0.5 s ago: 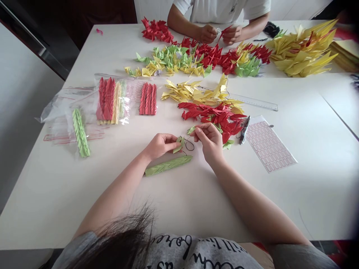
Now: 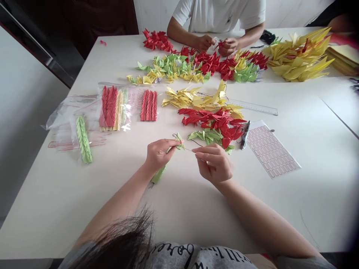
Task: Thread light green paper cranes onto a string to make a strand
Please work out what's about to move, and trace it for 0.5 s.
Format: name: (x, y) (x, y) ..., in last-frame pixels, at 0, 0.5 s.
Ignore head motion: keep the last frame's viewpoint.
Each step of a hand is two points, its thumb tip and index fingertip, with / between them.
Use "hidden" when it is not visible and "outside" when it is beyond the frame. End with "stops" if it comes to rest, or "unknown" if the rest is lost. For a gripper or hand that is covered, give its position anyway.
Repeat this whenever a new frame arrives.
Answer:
right hand: (200, 153)/(198, 156) (195, 153)/(190, 156)

